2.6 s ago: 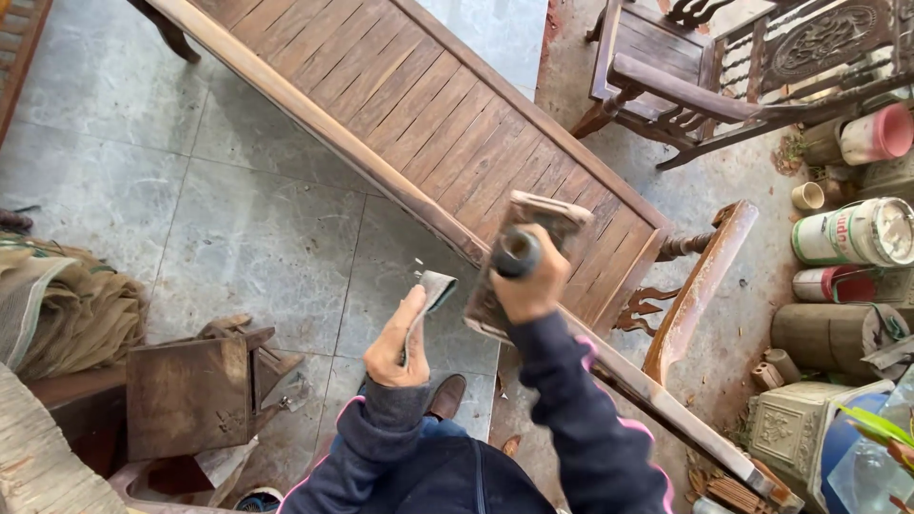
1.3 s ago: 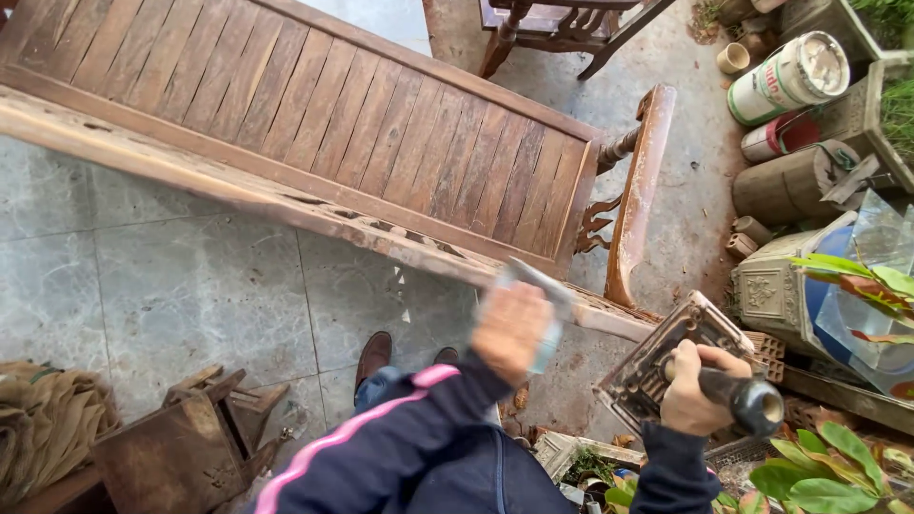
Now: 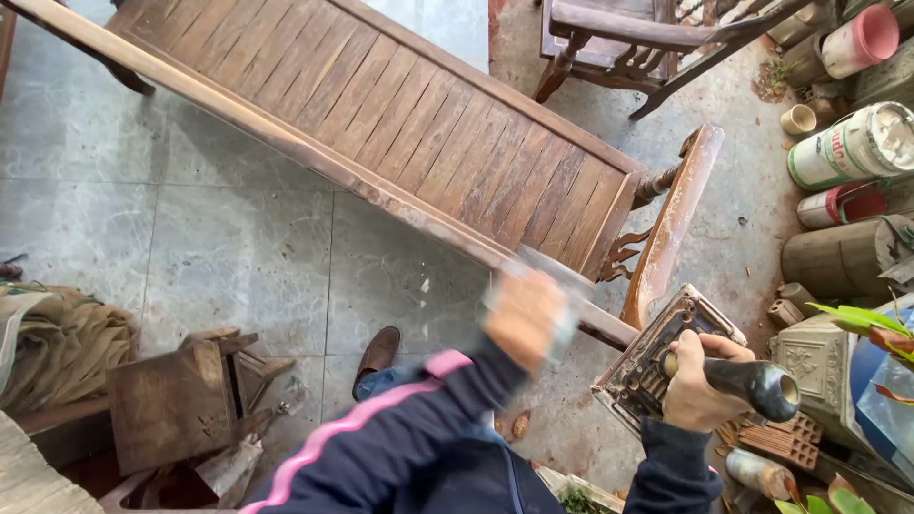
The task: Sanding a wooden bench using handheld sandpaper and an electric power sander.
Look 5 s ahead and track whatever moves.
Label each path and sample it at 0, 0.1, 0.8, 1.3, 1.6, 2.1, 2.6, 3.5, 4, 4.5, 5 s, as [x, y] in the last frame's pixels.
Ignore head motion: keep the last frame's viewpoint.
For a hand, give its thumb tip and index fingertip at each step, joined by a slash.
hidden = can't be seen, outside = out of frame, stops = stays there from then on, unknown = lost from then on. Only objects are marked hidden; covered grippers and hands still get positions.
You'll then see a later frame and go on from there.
folded gray sandpaper: [543, 297] [572, 311] [456, 245] [430, 219] [540, 298] [539, 302] [541, 303] [409, 224] [297, 124] stops
electric power sander with black handle: [683, 367] [685, 365] [688, 368] [685, 365] [679, 368] [677, 367] [678, 370] [584, 325] [522, 296] [507, 247] [452, 199]
left hand: [550, 318]/[555, 285] [573, 331]/[582, 304] [470, 257]/[468, 231] [440, 228]/[434, 200] [542, 301]/[538, 279] [542, 316]/[542, 288] [538, 327]/[550, 303] [414, 247]/[421, 214] [299, 148]/[302, 105] [313, 147]/[318, 117] [318, 144]/[318, 114]
right hand: [689, 331]/[707, 337] [689, 330]/[708, 338] [692, 332]/[706, 340] [690, 336]/[707, 343] [686, 333]/[703, 340] [684, 334]/[701, 341] [686, 337]/[699, 346] [569, 303]/[580, 303] [515, 273]/[525, 275] [509, 233]/[518, 236] [451, 177]/[461, 182]

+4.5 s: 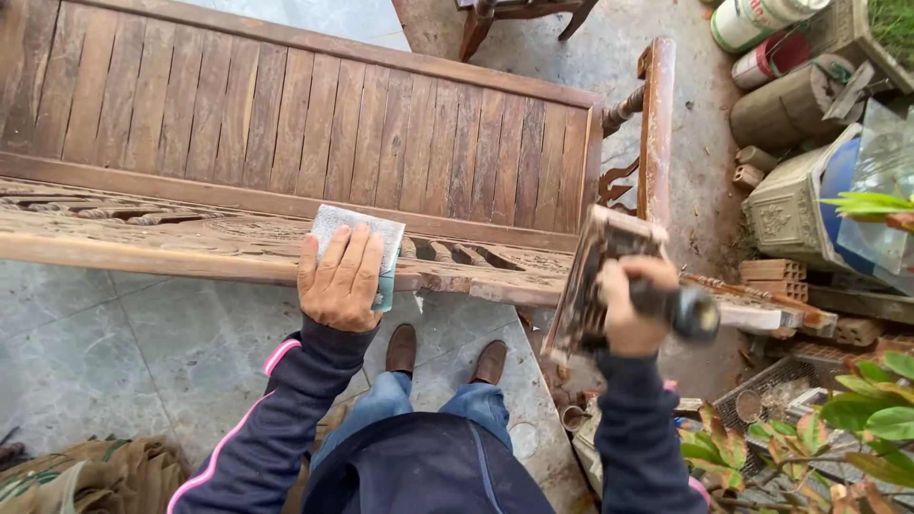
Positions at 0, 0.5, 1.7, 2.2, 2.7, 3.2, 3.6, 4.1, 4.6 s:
folded gray sandpaper: [356, 253] [356, 254] [354, 257] [350, 257] [354, 255] [352, 256] [431, 263] [498, 290] [501, 290]
electric power sander with black handle: [614, 290] [551, 269] [473, 274] [491, 268] [512, 274] [579, 293] [614, 290] [641, 300] [686, 318]
left hand: [380, 266]/[375, 235] [385, 262]/[376, 234] [376, 267]/[374, 235] [373, 270]/[371, 236] [381, 263]/[374, 237] [378, 261]/[373, 236] [446, 279]/[444, 244] [511, 302]/[509, 276] [510, 303]/[512, 275]
right hand: [608, 274]/[622, 276] [539, 246]/[553, 249] [446, 270]/[453, 261] [467, 249]/[476, 251] [491, 258]/[501, 257] [569, 270]/[587, 269] [603, 267]/[623, 264] [621, 282]/[633, 281] [656, 297]/[665, 296]

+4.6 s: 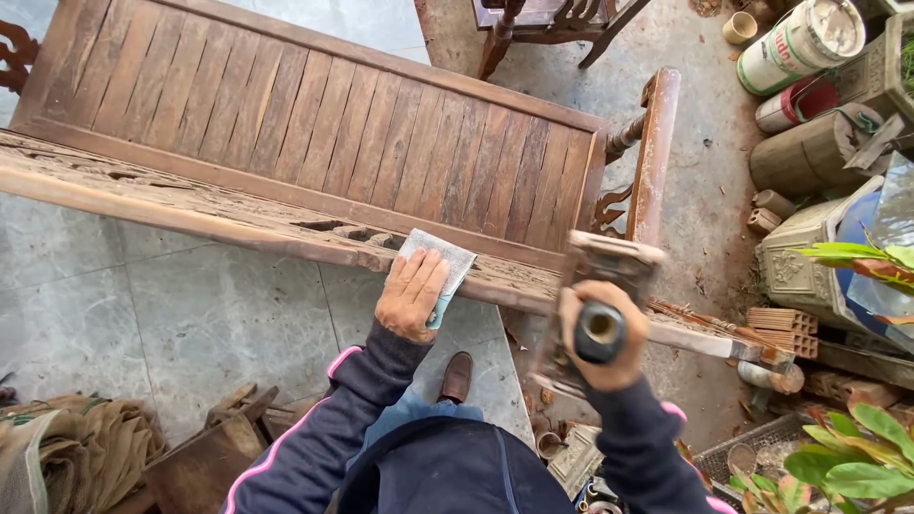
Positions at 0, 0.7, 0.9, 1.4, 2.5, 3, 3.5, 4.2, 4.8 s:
folded gray sandpaper: [431, 274] [431, 270] [434, 272] [564, 314] [487, 295] [420, 261] [425, 278] [565, 314] [565, 309]
electric power sander with black handle: [597, 320] [572, 298] [606, 316] [676, 356] [681, 332] stops
left hand: [441, 289]/[442, 260] [442, 288]/[443, 258] [438, 294]/[444, 260] [564, 337]/[581, 307] [494, 319]/[501, 290] [431, 275]/[425, 246] [442, 289]/[432, 262] [575, 333]/[576, 304] [561, 306]/[559, 302]
right hand: [571, 296]/[580, 295] [550, 278]/[558, 277] [577, 296]/[588, 296] [662, 332]/[677, 335] [683, 299]/[699, 306] stops

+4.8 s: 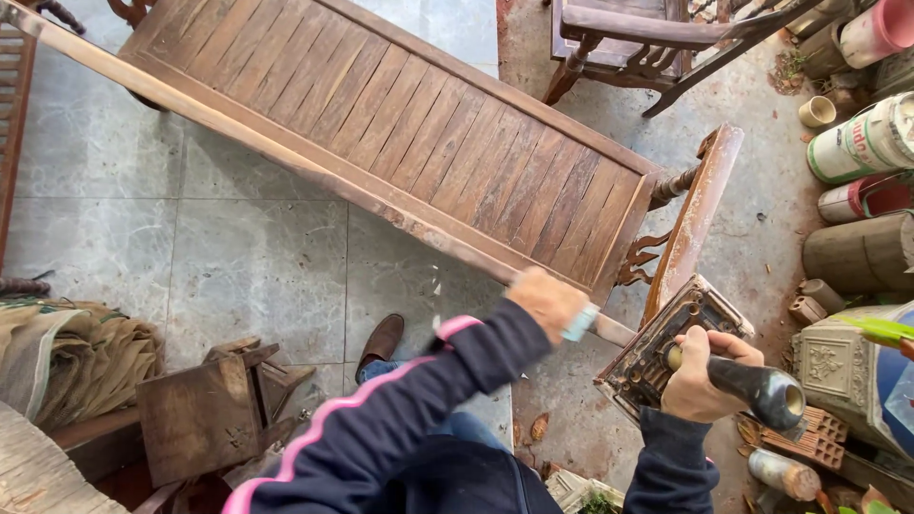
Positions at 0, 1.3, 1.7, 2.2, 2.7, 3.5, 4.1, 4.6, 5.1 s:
folded gray sandpaper: [577, 317] [501, 275] [487, 274] [437, 262] [316, 172] [313, 168] stops
electric power sander with black handle: [688, 360] [688, 360] [686, 362] [680, 364] [540, 315] [461, 277] [425, 218] [433, 196] [426, 200]
left hand: [573, 313]/[572, 309] [504, 298]/[503, 259] [508, 302]/[510, 269] [446, 285]/[450, 254] [312, 202]/[311, 155] [329, 193]/[329, 159] stops
right hand: [699, 329]/[716, 338] [698, 329]/[715, 337] [699, 331]/[716, 339] [698, 331]/[715, 340] [526, 290]/[536, 293] [451, 254]/[458, 260] [410, 194]/[413, 200] [422, 170]/[427, 175] [405, 174]/[413, 176]

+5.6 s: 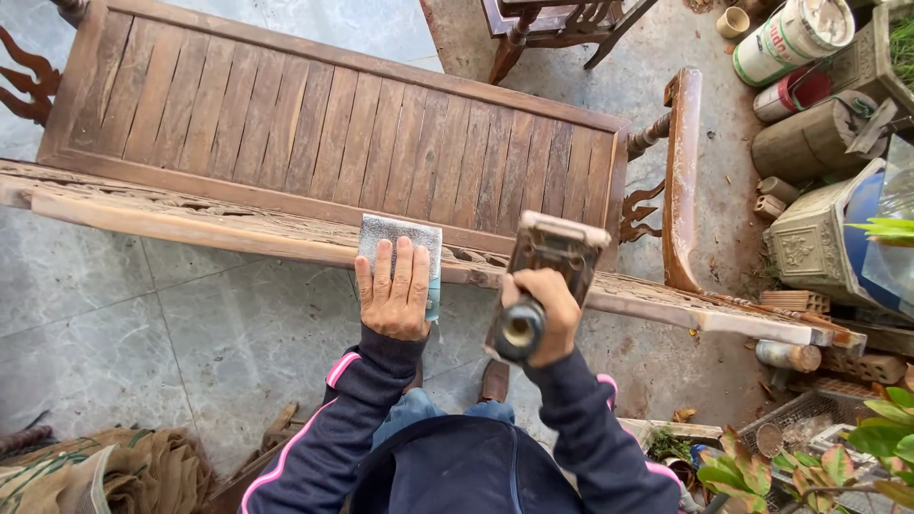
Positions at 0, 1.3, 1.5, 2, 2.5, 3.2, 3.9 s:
folded gray sandpaper: [400, 263] [399, 261] [401, 260] [402, 258] [402, 257] [406, 261] [522, 290]
electric power sander with black handle: [543, 293] [550, 300] [549, 296] [566, 288] [548, 269] [637, 324] [673, 295]
left hand: [421, 280]/[420, 247] [423, 278]/[417, 247] [423, 278]/[418, 247] [427, 276]/[420, 244] [426, 274]/[419, 242] [425, 285]/[423, 245] [537, 311]/[537, 279]
right hand: [505, 278]/[515, 282] [507, 293]/[516, 296] [507, 296]/[518, 296] [537, 277]/[547, 270] [513, 251]/[526, 247] [622, 301]/[640, 303] [656, 268]/[671, 270]

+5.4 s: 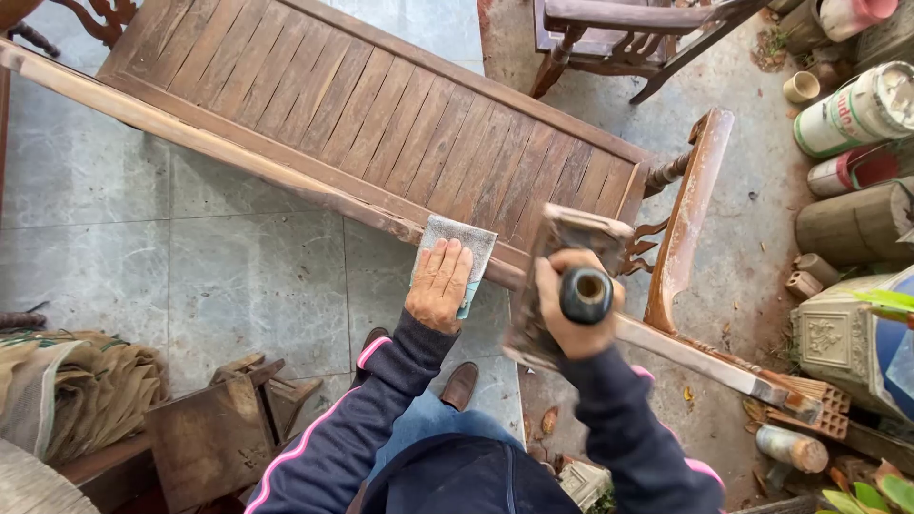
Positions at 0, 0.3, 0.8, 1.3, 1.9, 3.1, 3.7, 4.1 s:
folded gray sandpaper: [454, 261] [452, 261] [450, 259] [450, 262] [451, 262] [539, 289] [538, 288] [610, 321]
electric power sander with black handle: [571, 291] [553, 272] [588, 289] [569, 309] [565, 282] [683, 345] [676, 326] [751, 394]
left hand: [461, 283]/[464, 249] [462, 285]/[466, 249] [461, 289]/[466, 247] [464, 285]/[467, 249] [460, 289]/[469, 252] [543, 316]/[559, 282] [544, 315]/[560, 282] [616, 348]/[636, 315]
right hand: [547, 262]/[560, 265] [536, 245]/[548, 250] [555, 263]/[564, 268] [535, 304]/[548, 298] [540, 262]/[553, 267] [669, 322]/[683, 327] [672, 306]/[690, 314] [741, 366]/[753, 373]

